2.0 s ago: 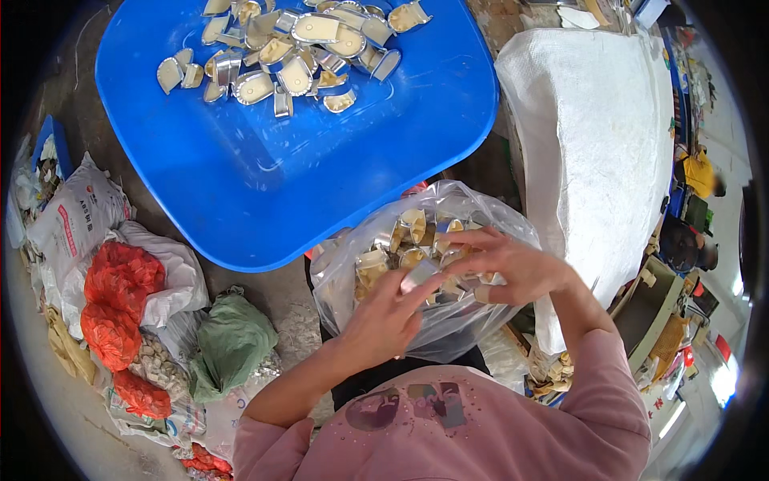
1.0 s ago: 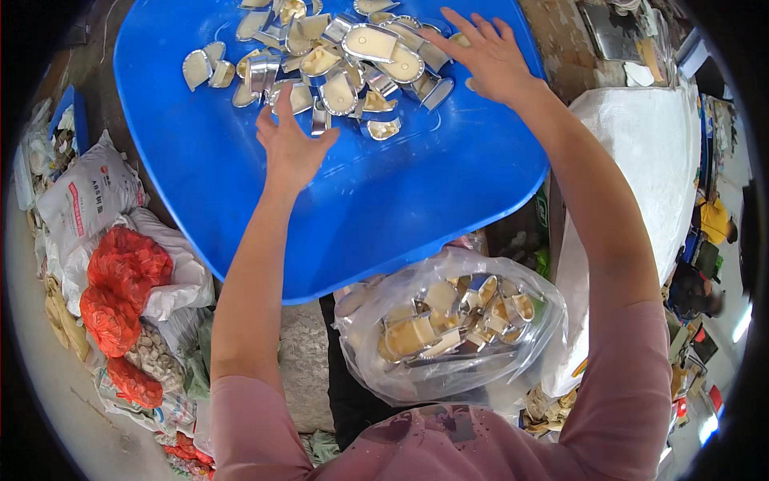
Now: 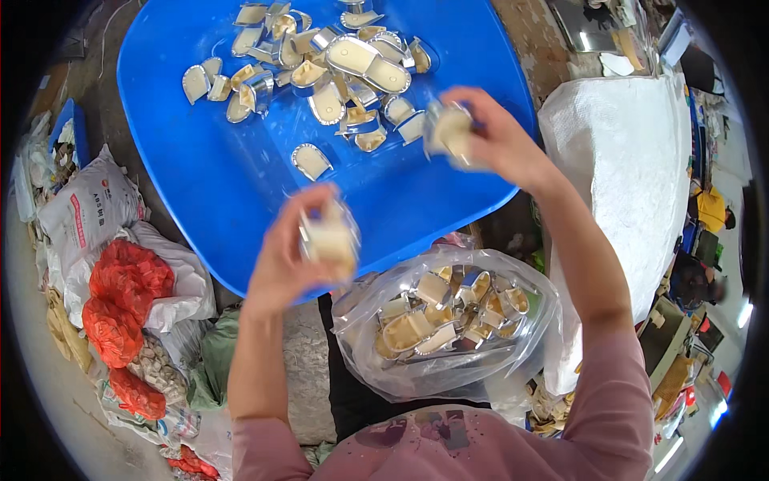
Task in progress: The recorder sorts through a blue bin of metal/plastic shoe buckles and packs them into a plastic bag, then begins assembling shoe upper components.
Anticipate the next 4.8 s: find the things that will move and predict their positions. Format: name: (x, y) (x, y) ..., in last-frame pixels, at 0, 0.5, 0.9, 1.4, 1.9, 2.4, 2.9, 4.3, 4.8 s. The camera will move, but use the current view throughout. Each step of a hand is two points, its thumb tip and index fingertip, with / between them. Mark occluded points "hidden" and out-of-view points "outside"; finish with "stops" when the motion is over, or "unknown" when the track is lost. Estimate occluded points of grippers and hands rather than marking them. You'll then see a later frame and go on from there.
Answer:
clear plastic bag of shoe parts: (447, 322) (439, 318) (437, 321) (437, 321) (437, 321) (443, 318) (450, 315) (462, 341) (462, 341)
handful of silver and cream shoe parts: (328, 238) (442, 347) hidden hidden hidden hidden hidden hidden hidden
handful of silver and cream shoe parts: (449, 132) (492, 314) hidden hidden hidden hidden hidden hidden hidden
handful of silver and cream shoe parts: (311, 161) (311, 161) (309, 159) (333, 160) (312, 181) (450, 357) hidden hidden hidden
handful of silver and cream shoe parts: (406, 120) (406, 120) (402, 122) (378, 154) (357, 170) (490, 330) hidden hidden hidden
handful of silver and cream shoe parts: hidden hidden hidden hidden hidden (242, 94) (242, 94) (242, 94) (258, 96)
handful of silver and cream shoe parts: hidden hidden hidden hidden hidden (355, 172) (355, 172) (355, 172) (348, 150)
left hand: (350, 268)/(334, 197) (455, 383)/(469, 329) (334, 166)/(299, 145) (345, 152)/(333, 155) (304, 144)/(305, 143) (452, 356)/(452, 319) (400, 314)/(400, 283) (281, 224)/(263, 181) (275, 115)/(261, 85)
right hand: (452, 150)/(442, 104) (502, 342)/(476, 312) (406, 150)/(392, 98) (387, 169)/(372, 141) (379, 191)/(348, 171) (490, 369)/(463, 333) (510, 345)/(537, 314) (445, 197)/(413, 140) (350, 194)/(331, 167)

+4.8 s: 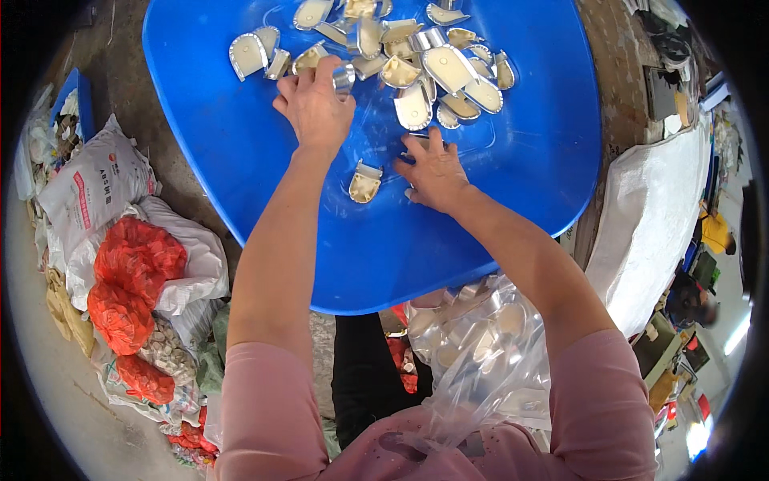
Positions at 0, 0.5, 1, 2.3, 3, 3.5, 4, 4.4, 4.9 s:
clear plastic bag of shoe parts: (487, 349) (487, 349) (515, 334) (561, 384) (517, 338) (503, 338) stops
handful of silver and cream shoe parts: (334, 78) (496, 365) (531, 383) hidden hidden hidden hidden hidden hidden
handful of silver and cream shoe parts: (418, 149) (640, 393) (584, 370) hidden hidden hidden hidden hidden hidden
handful of silver and cream shoe parts: hidden hidden (354, 110) (496, 340) (546, 381) hidden hidden hidden hidden
handful of silver and cream shoe parts: hidden hidden (496, 108) (644, 377) (568, 376) hidden hidden hidden hidden
pair of silver and cream shoe parts: hidden hidden hidden (355, 116) (355, 116) (330, 97) (361, 174) (409, 284) (400, 376)
pair of silver and cream shoe parts: hidden hidden hidden (468, 136) (468, 136) (447, 125) (522, 156) (505, 145) (546, 173)
left hand: (348, 102)/(336, 65) (486, 398)/(500, 295) (493, 399)/(536, 371) (475, 386)/(481, 265) (514, 387)/(554, 365) (344, 117)/(302, 77) (363, 166)/(351, 145) (408, 285)/(399, 235) (376, 417)/(359, 313)
right hand: (416, 195)/(399, 164) (674, 403)/(640, 408) (553, 367)/(562, 332) (635, 368)/(604, 324) (562, 395)/(558, 366) (454, 156)/(455, 115) (516, 166)/(511, 124) (508, 168)/(498, 124) (529, 182)/(526, 133)

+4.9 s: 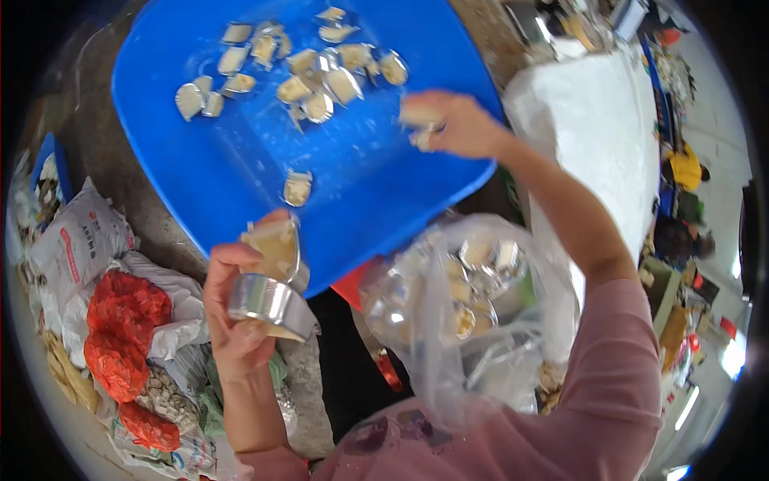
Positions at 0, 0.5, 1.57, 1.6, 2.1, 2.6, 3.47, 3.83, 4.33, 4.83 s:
clear plastic bag of shoe parts: (457, 307) (466, 292) (457, 311) (457, 311) (457, 311) (467, 292) (454, 302) (454, 302) (454, 302) (466, 282)
pair of silver and cream shoe parts: (273, 283) (487, 326) hidden hidden hidden hidden hidden hidden hidden hidden
pair of silver and cream shoe parts: (422, 123) (527, 306) hidden hidden hidden hidden hidden hidden hidden hidden
handful of silver and cream shoe parts: hidden hidden (302, 129) (302, 128) (294, 179) (527, 373) hidden hidden hidden hidden
handful of silver and cream shoe parts: (340, 82) (340, 82) (337, 87) (339, 91) (453, 139) (518, 321) hidden hidden hidden hidden
pair of silver and cream shoe parts: hidden hidden hidden hidden hidden (278, 201) (284, 175) (291, 186) (303, 226) hidden
pair of silver and cream shoe parts: hidden hidden hidden hidden (370, 110) (370, 110) (367, 112) (377, 107) (523, 188) (498, 308)
left hand: (260, 328)/(248, 246) (462, 340)/(482, 305) (308, 166)/(310, 120) (307, 162)/(312, 116) (295, 202)/(287, 173) (508, 434)/(531, 403) (301, 195)/(292, 158) (299, 205)/(299, 179) (323, 239)/(293, 182) (480, 291)/(510, 253)
right hand: (425, 143)/(406, 102) (519, 338)/(519, 293) (343, 119)/(323, 79) (345, 122)/(326, 83) (453, 118)/(440, 116) (521, 361)/(500, 329) (382, 143)/(358, 103) (389, 133)/(374, 120) (549, 208)/(519, 195) (524, 308)/(521, 272)

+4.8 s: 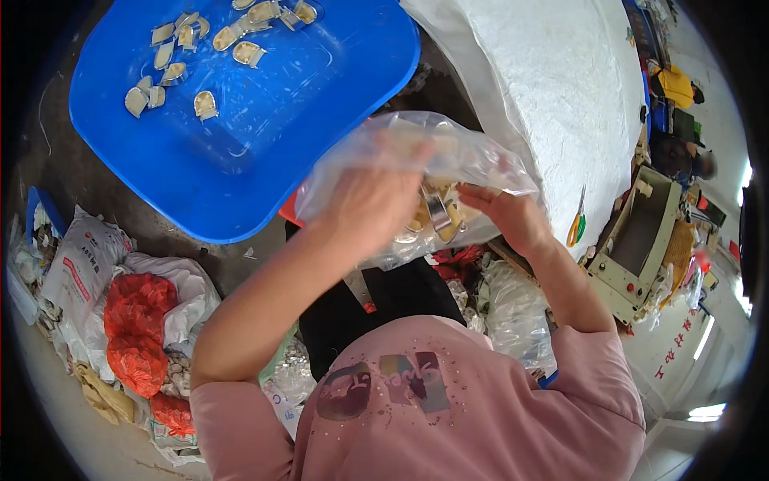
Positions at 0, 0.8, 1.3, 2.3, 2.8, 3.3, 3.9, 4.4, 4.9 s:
clear plastic bag of shoe parts: (418, 190) (404, 195) (370, 213) (427, 200) (397, 199) stops
handful of silver and cream shoe parts: (148, 94) (148, 94) (148, 94) (148, 94) (148, 94) (181, 96) (289, 270) (358, 199) hidden
handful of silver and cream shoe parts: (299, 14) (299, 14) (299, 14) (299, 14) (299, 14) (299, 26) (489, 153) (440, 201) hidden
silver and cream shoe part: hidden hidden hidden hidden hidden hidden (209, 121) (209, 121) (233, 120)
pair of silver and cream shoe parts: hidden hidden hidden hidden hidden hidden (264, 82) (264, 82) (286, 86)
left hand: (407, 185)/(431, 139) (353, 291)/(355, 269) (364, 313)/(370, 282) (392, 323)/(406, 295) (160, 118)/(139, 100) (191, 98)/(181, 90) (281, 286)/(339, 211) (391, 257)/(414, 220) (243, 133)/(232, 100)
right hand: (475, 204)/(468, 166) (441, 187)/(444, 149) (398, 263)/(396, 251) (471, 268)/(463, 242) (342, 28)/(302, 3) (317, 46)/(294, 39) (540, 195)/(468, 162) (468, 257)/(443, 197) (304, 91)/(292, 63)

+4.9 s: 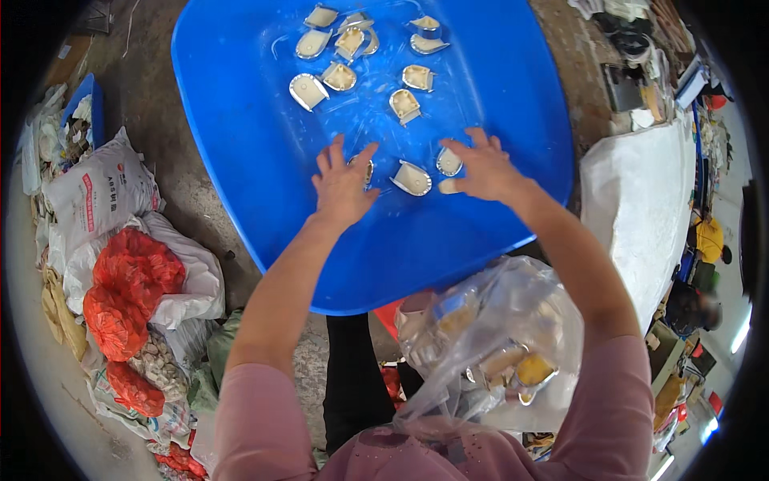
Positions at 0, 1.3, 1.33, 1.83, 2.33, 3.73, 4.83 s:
clear plastic bag of shoe parts: (495, 337) (503, 334) (504, 334) (508, 336) (477, 347) stops
silver and cream shoe part: (362, 172) (528, 378) (530, 375) hidden hidden hidden hidden
pair of silver and cream shoe parts: (433, 170) (562, 369) (560, 368) hidden hidden hidden hidden
pair of silver and cream shoe parts: (326, 60) (326, 60) (326, 60) (326, 60) (328, 62) (477, 437) hidden
pair of silver and cream shoe parts: (411, 91) (411, 91) (411, 91) (411, 91) (407, 93) (600, 426) hidden
left hand: (362, 190)/(368, 149) (506, 400)/(542, 375) (500, 392)/(534, 373) (463, 407)/(509, 403) (344, 84)/(325, 38) (443, 439)/(458, 347) (345, 150)/(354, 106)
right hand: (449, 187)/(446, 147) (558, 398)/(552, 354) (557, 389)/(555, 346) (562, 286)/(562, 215) (394, 132)/(389, 87) (588, 467)/(582, 430) (462, 70)/(457, 24)

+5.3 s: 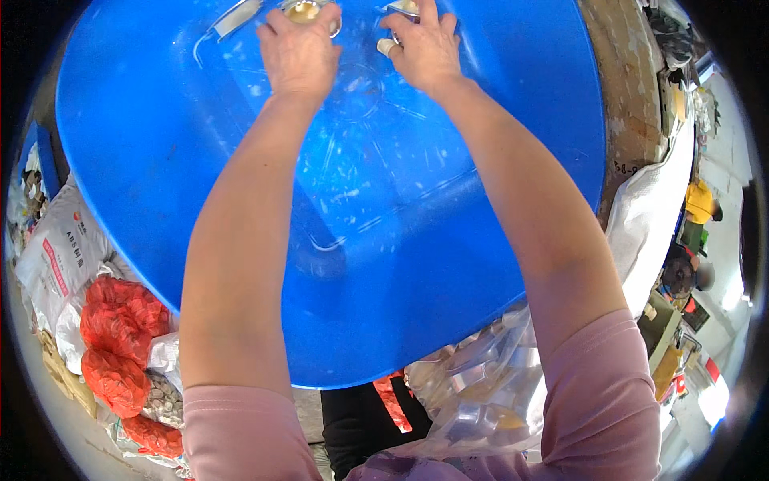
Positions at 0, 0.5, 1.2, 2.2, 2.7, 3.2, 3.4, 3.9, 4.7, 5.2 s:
clear plastic bag of shoe parts: (483, 391) (483, 391) (483, 391) (483, 391) (483, 391) (483, 391) (483, 391) (519, 360) (466, 330) (532, 407)
handful of silver and cream shoe parts: (305, 14) (247, 67) (302, 45) (334, 145) (337, 184) (333, 219) (346, 262) (540, 401) hidden hidden
handful of silver and cream shoe parts: (404, 12) (415, 45) (342, 80) (416, 128) (467, 134) (649, 252) (653, 425) (559, 391) hidden hidden
left hand: (331, 51)/(336, 18) (268, 79)/(269, 50) (297, 55)/(302, 13) (318, 158)/(327, 133) (338, 210)/(340, 170) (338, 234)/(329, 202) (361, 285)/(341, 244) (504, 406)/(553, 393) (360, 369)/(355, 354) outside
right hand: (388, 53)/(395, 15) (400, 59)/(393, 23) (359, 111)/(353, 76) (453, 167)/(423, 112) (507, 171)/(471, 110) (638, 304)/(662, 222) (622, 451)/(664, 413) (559, 412)/(573, 387) (590, 369)/(602, 354) (615, 394)/(621, 388)

